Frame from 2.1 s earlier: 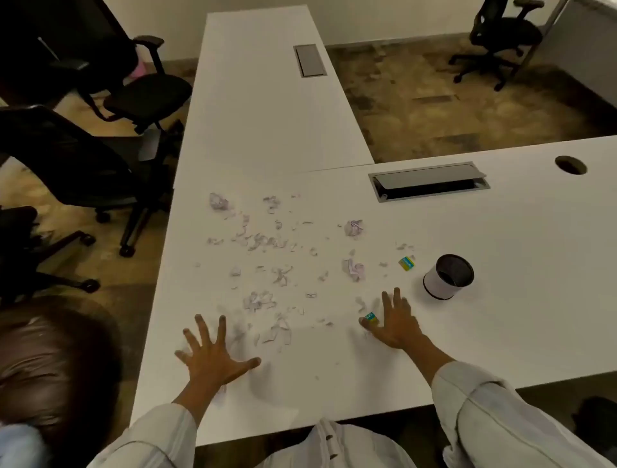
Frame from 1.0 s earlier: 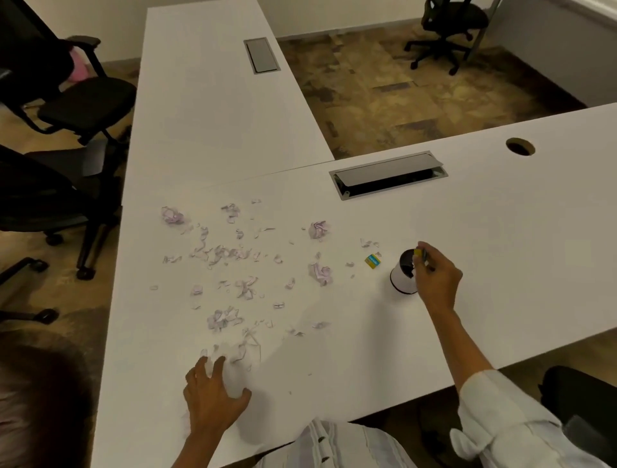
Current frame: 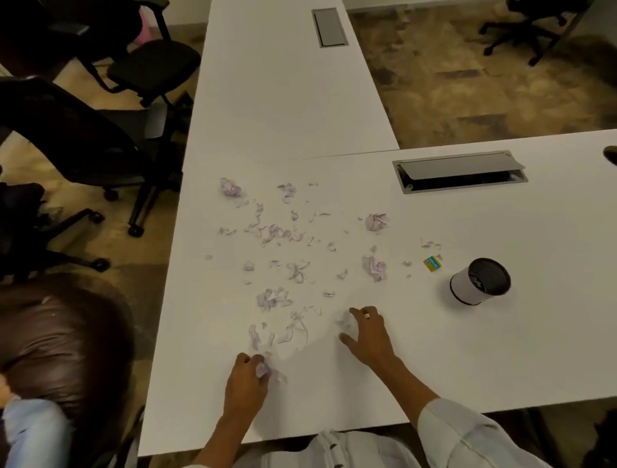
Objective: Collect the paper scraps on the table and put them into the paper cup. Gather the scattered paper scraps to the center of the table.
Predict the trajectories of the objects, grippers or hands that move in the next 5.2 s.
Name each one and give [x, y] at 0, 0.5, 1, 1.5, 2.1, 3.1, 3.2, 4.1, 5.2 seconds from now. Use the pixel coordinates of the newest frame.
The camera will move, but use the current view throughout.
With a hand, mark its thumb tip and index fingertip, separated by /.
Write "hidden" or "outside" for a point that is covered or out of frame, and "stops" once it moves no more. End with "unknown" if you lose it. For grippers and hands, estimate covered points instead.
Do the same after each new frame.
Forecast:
small blue-green and yellow wrapper: [433, 262] [433, 262] [433, 262] [433, 262] hidden [492, 275] [502, 274] hidden hidden
crumpled paper ball: [376, 222] [376, 222] [376, 222] [376, 222] [379, 224] [440, 252] [467, 250] [492, 273] hidden
crumpled paper ball: [375, 268] [375, 268] [375, 268] [375, 268] [375, 268] [440, 261] [464, 261] [488, 279] hidden
small wad of paper scraps: [262, 370] [308, 333] [428, 299] [485, 280] [480, 286] hidden hidden hidden hidden
left hand: [266, 372]/[265, 365] [318, 339]/[311, 327] [424, 342]/[403, 290] [385, 285]/[379, 242] [381, 275]/[391, 229] [454, 271]/[448, 257] [480, 272]/[473, 256] [462, 284]/[444, 252] [298, 300]/[251, 275]
right hand: [342, 334]/[353, 310] [324, 326]/[320, 327] [428, 296]/[431, 292] [490, 268]/[505, 258] [423, 266]/[425, 236] [481, 269]/[481, 265] [489, 270]/[490, 263] [494, 303]/[496, 295] [333, 266]/[344, 246]

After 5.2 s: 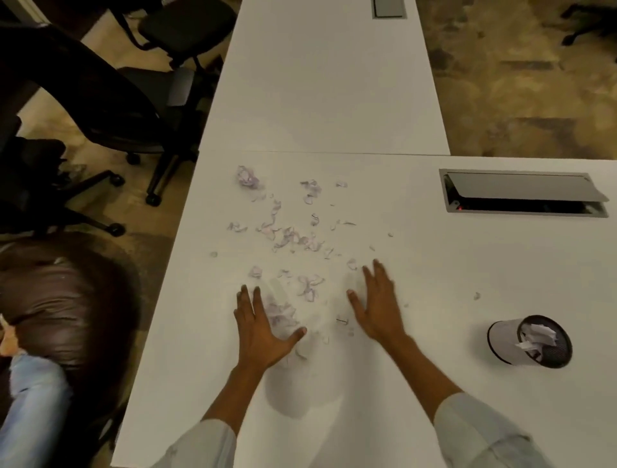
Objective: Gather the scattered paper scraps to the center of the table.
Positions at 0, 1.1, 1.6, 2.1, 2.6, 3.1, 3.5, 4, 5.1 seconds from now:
crumpled paper ball: [248, 178] [247, 177] [273, 208] hidden hidden hidden hidden hidden hidden
bunch of torn paper scraps: [294, 259] [294, 259] [287, 237] [309, 300] [310, 299] [295, 301] [314, 301] [310, 303] [302, 315]
left hand: [305, 329]/[256, 288] [266, 199]/[238, 173] [268, 202]/[264, 191] [310, 291]/[305, 268] [242, 228]/[215, 210] [289, 284]/[281, 261] [278, 285]/[245, 257] [307, 328]/[271, 281] [320, 393]/[269, 316]
right hand: [351, 292]/[367, 268] [307, 177]/[322, 162] [278, 204]/[281, 195] [312, 296]/[310, 283] [264, 204]/[272, 185] [293, 280]/[295, 261] [326, 201]/[337, 184] [308, 256]/[319, 238] [342, 304]/[360, 282]

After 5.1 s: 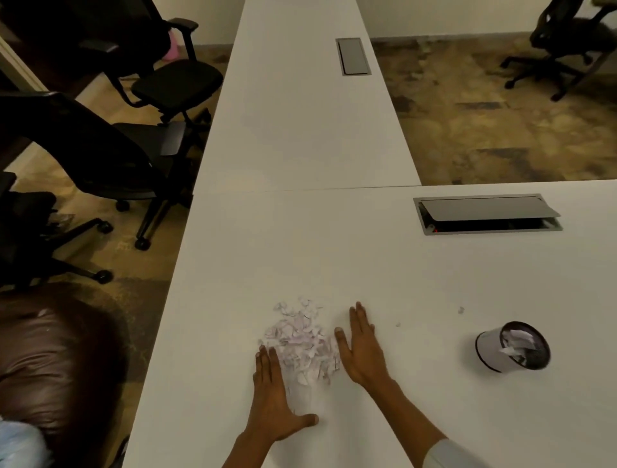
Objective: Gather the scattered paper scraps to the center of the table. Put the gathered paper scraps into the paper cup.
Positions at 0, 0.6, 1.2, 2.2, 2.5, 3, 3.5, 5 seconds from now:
bunch of torn paper scraps: [303, 343] [306, 346] [306, 346] [299, 341] [304, 340] [304, 375] [337, 346] [549, 344]
left hand: [326, 420]/[271, 347] [335, 438]/[271, 359] [359, 452]/[297, 375] [319, 415]/[259, 358] [305, 406]/[272, 321] [288, 372]/[299, 350] [312, 343]/[319, 345] [560, 364]/[550, 323]
right hand: [339, 329]/[354, 306] [360, 350]/[376, 323] [367, 345]/[388, 327] [316, 378]/[324, 346] [317, 364]/[332, 310] [329, 386]/[313, 361] [362, 351]/[349, 340] [588, 347]/[581, 322]

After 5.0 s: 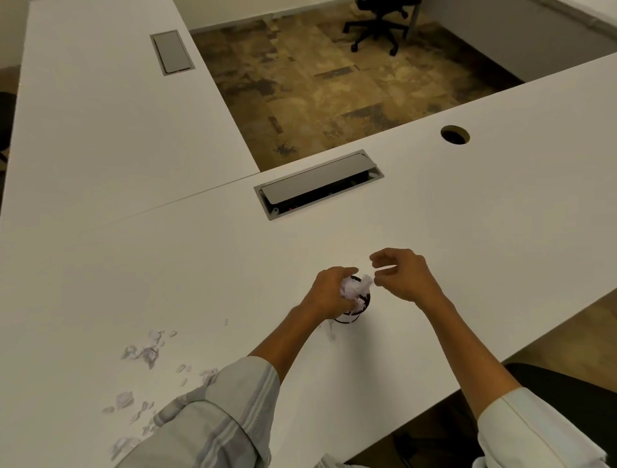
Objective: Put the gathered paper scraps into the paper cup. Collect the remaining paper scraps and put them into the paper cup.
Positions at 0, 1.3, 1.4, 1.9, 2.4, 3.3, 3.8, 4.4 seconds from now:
small bunch of torn paper scraps: [145, 396] [145, 396] [145, 396] [145, 396] [145, 396] [145, 396] [165, 408] [161, 419]
left hand: [362, 304]/[354, 270] [313, 342]/[298, 298] [320, 343]/[306, 296] [319, 323]/[319, 327] [334, 274]/[333, 270] [211, 356]/[212, 356] outside/[105, 419] [167, 443]/[106, 409]
right hand: [378, 280]/[371, 261] [378, 301]/[387, 304] [371, 335]/[380, 331] [351, 351]/[345, 350] [358, 290]/[359, 289] [295, 359]/[297, 351] [215, 347]/[226, 314] [149, 401]/[159, 363]

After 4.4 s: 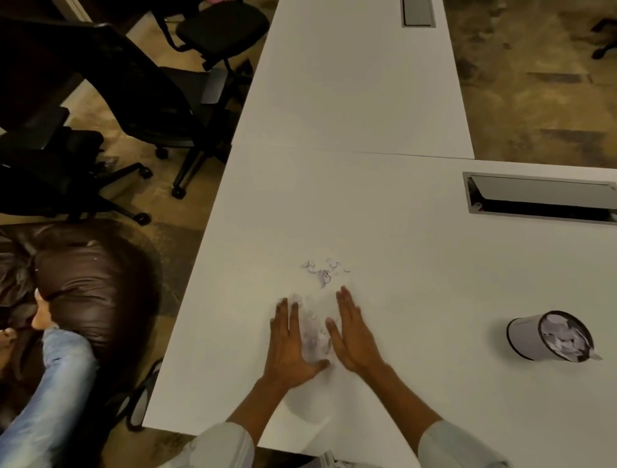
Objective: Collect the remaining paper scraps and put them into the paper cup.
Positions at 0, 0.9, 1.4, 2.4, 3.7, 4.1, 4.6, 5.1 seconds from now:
small bunch of torn paper scraps: [314, 334] [329, 353] [331, 360] [549, 329] [565, 337] stops
left hand: [334, 359]/[294, 302] [331, 368]/[317, 324] [324, 358]/[329, 358] [547, 323]/[555, 321] [369, 340]/[344, 292] [327, 388]/[289, 322] [313, 372]/[318, 345] [325, 405]/[327, 394]
right hand: [329, 318]/[341, 291] [331, 363]/[325, 324] [347, 366]/[335, 357] [574, 338]/[577, 330] [467, 306]/[493, 289] [383, 329]/[399, 310] [339, 389]/[326, 358] [354, 371]/[345, 368]

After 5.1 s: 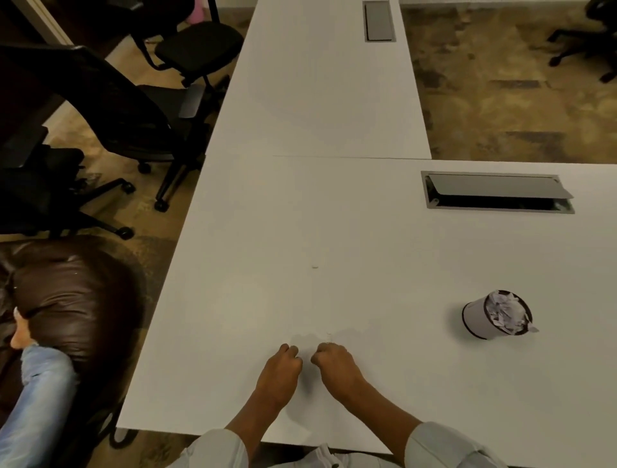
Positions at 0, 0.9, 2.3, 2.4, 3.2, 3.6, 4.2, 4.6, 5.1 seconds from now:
left hand: [296, 392]/[296, 382] [455, 303]/[467, 303] [308, 370]/[301, 333] [312, 374]/[306, 336] [303, 288]/[313, 263] [304, 303]/[311, 308] [458, 333]/[451, 323] [455, 329]/[454, 332] [443, 322]/[443, 318]
right hand: [322, 358]/[315, 357] [520, 304]/[520, 303] [408, 315]/[405, 302] [401, 320]/[397, 308] [328, 409]/[322, 398] [381, 361]/[373, 357] [543, 312]/[530, 305] [579, 335]/[573, 324] [562, 341]/[561, 333]

